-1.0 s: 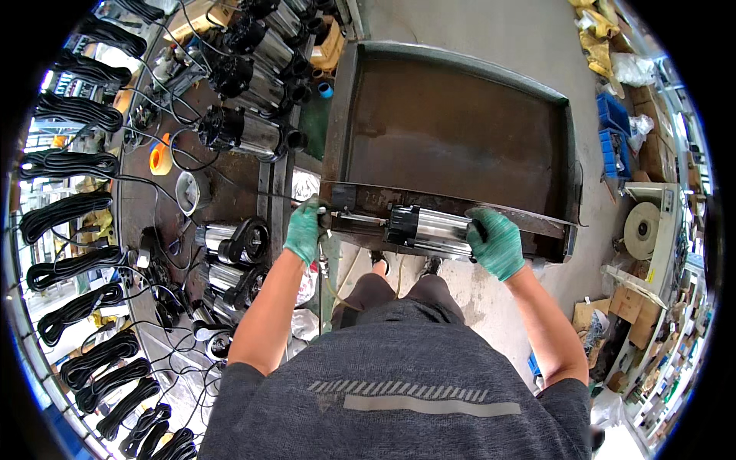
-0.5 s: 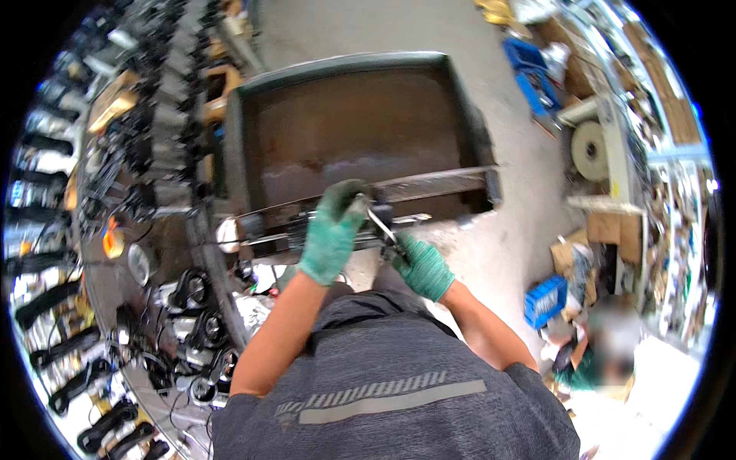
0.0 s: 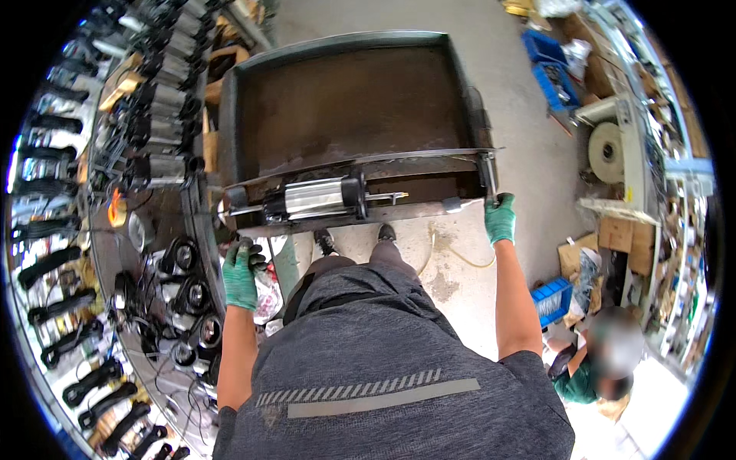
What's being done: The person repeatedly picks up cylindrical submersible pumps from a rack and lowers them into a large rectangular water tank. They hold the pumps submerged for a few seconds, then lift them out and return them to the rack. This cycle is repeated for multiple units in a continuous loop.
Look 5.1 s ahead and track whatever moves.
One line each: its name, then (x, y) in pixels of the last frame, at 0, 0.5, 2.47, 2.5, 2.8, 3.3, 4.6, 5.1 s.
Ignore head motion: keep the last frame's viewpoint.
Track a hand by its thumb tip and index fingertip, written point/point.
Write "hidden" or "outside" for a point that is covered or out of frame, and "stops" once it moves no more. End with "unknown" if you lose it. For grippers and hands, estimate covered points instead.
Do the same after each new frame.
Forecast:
steel cylindrical pump with black ends and exposed shaft: (316, 198) (316, 198) (339, 128) (338, 128) stops
metal air inflator nozzle on hose: (492, 186) (485, 172) hidden hidden (487, 167) stops
left hand: (244, 246)/(250, 242) (230, 242)/(233, 238) (259, 166)/(257, 171) (259, 166)/(257, 171) (256, 167)/(255, 173) (252, 165)/(250, 172) stops
right hand: (488, 197)/(498, 198) (474, 185)/(480, 178) (361, 116)/(361, 101) (361, 117)/(361, 102) (391, 131)/(392, 122) (422, 130)/(430, 133) stops

